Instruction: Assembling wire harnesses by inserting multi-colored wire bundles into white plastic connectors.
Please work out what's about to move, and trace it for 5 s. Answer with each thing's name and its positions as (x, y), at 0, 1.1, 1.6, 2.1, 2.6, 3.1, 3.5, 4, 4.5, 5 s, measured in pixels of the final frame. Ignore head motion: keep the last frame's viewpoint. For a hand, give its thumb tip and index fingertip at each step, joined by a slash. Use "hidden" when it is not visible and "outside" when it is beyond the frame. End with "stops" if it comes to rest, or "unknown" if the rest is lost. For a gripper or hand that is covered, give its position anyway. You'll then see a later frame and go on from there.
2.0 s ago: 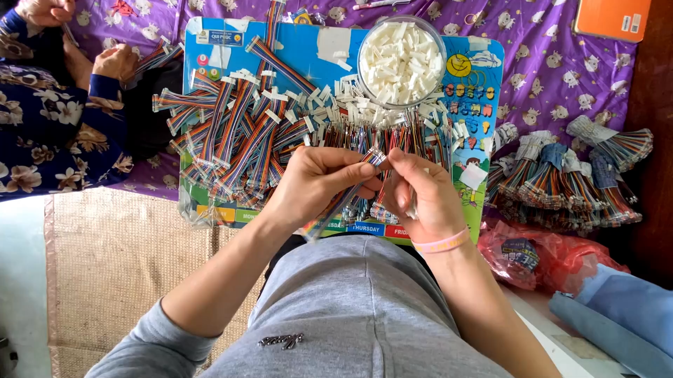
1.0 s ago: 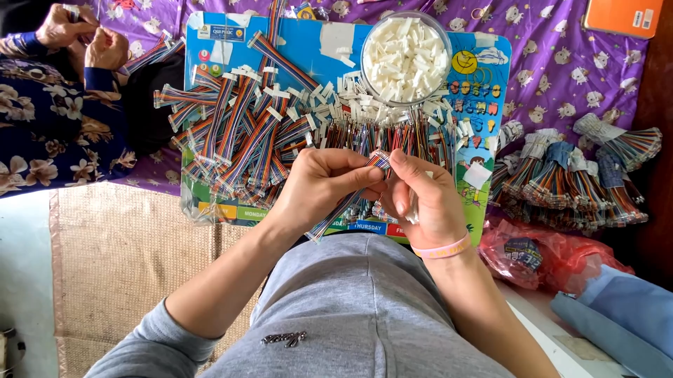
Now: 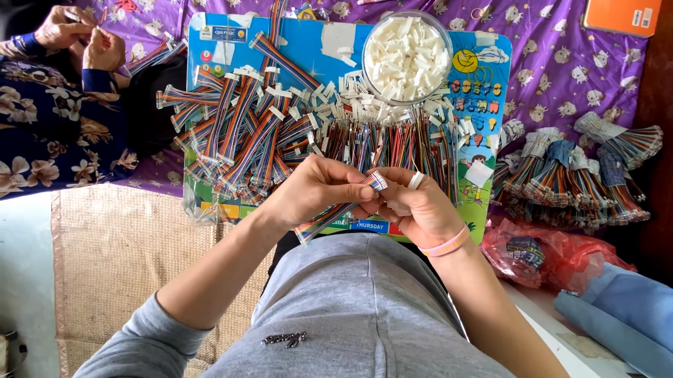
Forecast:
rainbow ribbon cable: (336, 210) (319, 203) (318, 204) (319, 204) (321, 211) (317, 217) (321, 210) (321, 207) (321, 205) (328, 195)
handful of white plastic connectors: (405, 200) (427, 199) (427, 200) (432, 192) (431, 194) (420, 198) (429, 198) (427, 199) (427, 194) (426, 190)
left hand: (373, 196)/(375, 199) (370, 207)/(374, 204) (366, 205)/(373, 201) (370, 196)/(373, 199) (369, 198)/(372, 207) (370, 201)/(370, 209) (364, 182)/(366, 191) (366, 182)/(364, 191) (365, 182)/(366, 194) (368, 172)/(366, 187)
right hand: (372, 185)/(362, 175) (393, 193)/(385, 184) (391, 200)/(385, 189) (389, 193)/(388, 183) (386, 193)/(389, 187) (378, 198)/(378, 190) (388, 194)/(386, 186) (384, 195)/(382, 186) (381, 196)/(385, 188) (377, 192)/(379, 186)

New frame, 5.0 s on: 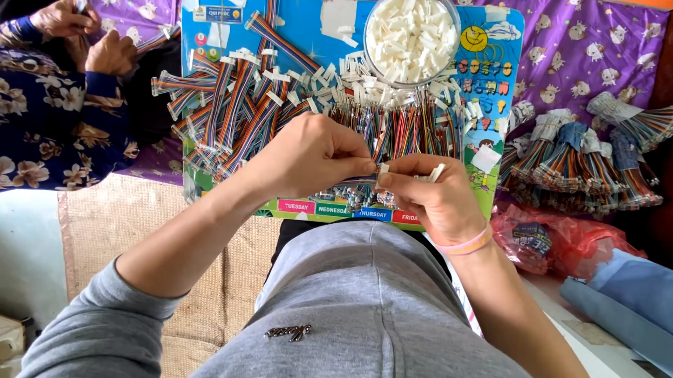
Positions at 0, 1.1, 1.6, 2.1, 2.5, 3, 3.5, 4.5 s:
rainbow ribbon cable: (328, 185) (338, 187) (322, 167) (315, 171) (313, 172) (322, 165) (317, 174) (257, 137)
white plastic connector: (383, 172) (396, 169) (390, 168) (383, 172) (378, 169) (391, 165) (383, 166) (297, 107)
handful of white plastic connectors: (430, 177) (437, 180) (431, 175) (427, 177) (421, 177) (428, 187) (417, 188) (497, 201)
left hand: (369, 160)/(367, 176) (378, 158)/(384, 168) (374, 159)/(364, 174) (362, 171)/(347, 185) (364, 172)/(356, 184) (365, 172)/(359, 169) (368, 171)/(367, 177) (408, 171)/(403, 176)
right hand: (379, 181)/(381, 174) (395, 176)/(395, 167) (387, 176)/(392, 169) (384, 178)/(387, 171) (378, 177)/(380, 171) (393, 169)/(388, 166) (386, 172)/(380, 170) (478, 162)/(478, 167)

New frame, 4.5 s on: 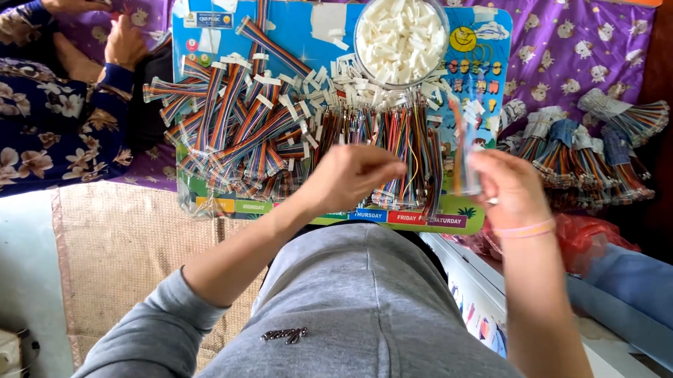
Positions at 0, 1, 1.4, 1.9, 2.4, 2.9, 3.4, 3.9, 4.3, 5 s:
rainbow ribbon cable: (462, 147) (389, 109) (366, 134) (359, 195) (350, 207) (350, 207) (349, 205) (340, 203) (338, 199) (336, 206)
handful of white plastic connectors: (492, 200) (429, 185) (416, 199) (418, 198) (421, 197) (420, 199) (416, 200) (413, 177) (411, 178) (406, 190)
left hand: (402, 171)/(398, 176) (397, 167)/(411, 160) (376, 122)/(388, 130) (395, 164)/(391, 176) (389, 180)/(386, 194) (392, 182)/(390, 195) (389, 180)/(379, 196) (382, 177)/(376, 190) (379, 175)/(378, 180) (380, 174)/(381, 187)
right hand: (472, 161)/(472, 167) (396, 182)/(400, 193) (379, 197)/(385, 215) (400, 139)/(395, 143) (397, 140)/(396, 157) (396, 138)/(392, 153) (392, 140)/(384, 161) (398, 131)/(410, 198) (402, 139)/(382, 172) (373, 145)/(367, 150)

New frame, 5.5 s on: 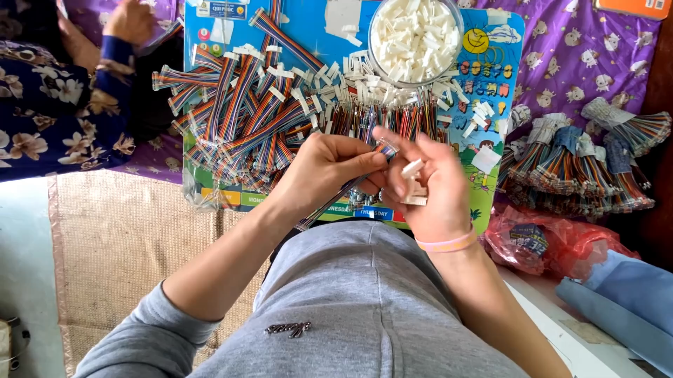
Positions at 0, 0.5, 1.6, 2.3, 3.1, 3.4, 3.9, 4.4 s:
rainbow ribbon cable: (345, 189) (347, 202) (333, 195) (328, 194) (328, 193) (327, 189) (331, 178) (330, 169)
white plastic connector: (412, 168) (395, 180) (402, 188) (398, 190) (394, 181) (389, 184) (391, 177) (390, 172)
handful of white plastic connectors: (414, 193) (420, 199) (440, 212) (436, 214) (429, 193) (425, 194) (430, 188) (425, 184)
left hand: (386, 159)/(388, 171) (388, 194)/(388, 200) (384, 202)/(386, 204) (379, 202)/(384, 203) (379, 191)/(384, 202) (374, 192)/(380, 208) (374, 182)/(380, 199) (381, 179)/(374, 196)
right hand: (425, 133)/(376, 130) (400, 159)/(393, 167) (406, 194)/(398, 175) (404, 196)/(396, 177) (394, 189)/(394, 179) (387, 191)/(388, 183) (390, 184)/(392, 177) (391, 181)/(392, 176)

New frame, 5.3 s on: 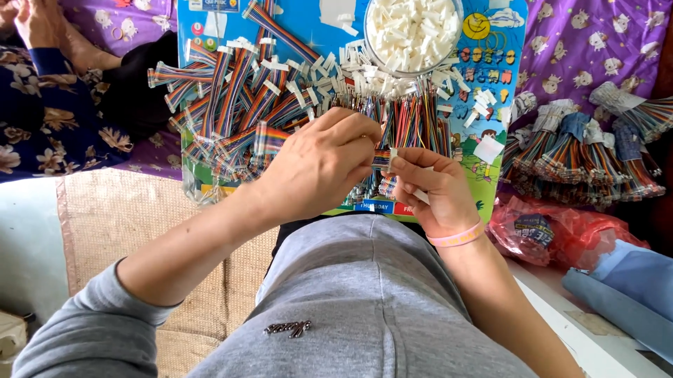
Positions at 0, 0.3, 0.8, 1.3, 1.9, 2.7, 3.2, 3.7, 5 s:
rainbow ribbon cable: (321, 148) (323, 144) (322, 163) (326, 171) (324, 183) (268, 134) (264, 130) stops
rainbow ribbon cable: hidden hidden hidden hidden hidden hidden hidden (410, 124) (361, 130)
white plastic connector: (393, 159) (394, 158) (391, 166) (386, 164) (385, 175) (272, 92) (281, 87) stops
handful of white plastic connectors: (420, 195) (421, 195) (424, 196) (414, 197) (420, 180) hidden hidden hidden hidden
left hand: (372, 166)/(361, 165) (381, 164)/(366, 165) (374, 162)/(359, 172) (376, 165)/(363, 173) (366, 176)/(351, 188) (272, 111)/(268, 113) (264, 94)/(254, 77) (401, 169)/(401, 167) (374, 127)/(383, 137)
right hand: (396, 163)/(391, 159) (397, 164)/(388, 157) (390, 173)/(387, 161) (385, 172)/(381, 164) (386, 180)/(382, 171) (466, 173)/(465, 181) (434, 200)/(444, 206) (429, 155)/(416, 194) (376, 185)/(382, 198)

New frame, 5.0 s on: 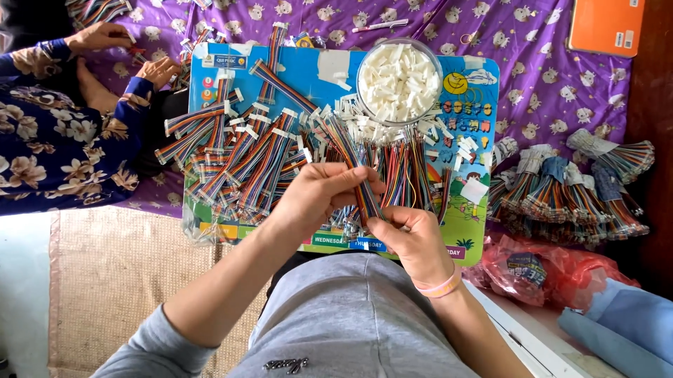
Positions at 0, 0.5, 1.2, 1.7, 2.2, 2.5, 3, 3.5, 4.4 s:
rainbow ribbon cable: (354, 173) (351, 217) (351, 229) (353, 187) (363, 214) (360, 220) (355, 225) (353, 226) (357, 213)
left hand: (366, 171)/(375, 180) (377, 175)/(378, 189) (375, 204)/(373, 212) (369, 143)/(370, 154) (387, 175)/(385, 185) (386, 192)/(384, 198) (387, 193)/(383, 199) (382, 197)/(377, 202) (381, 190)/(384, 195)
right hand: (369, 223)/(375, 236) (391, 192)/(390, 217) (380, 182)/(372, 184) (354, 246)/(345, 242) (408, 155)/(387, 163) (382, 163)/(379, 168) (384, 161)/(380, 167) (393, 164)/(380, 172) (388, 164)/(381, 175)

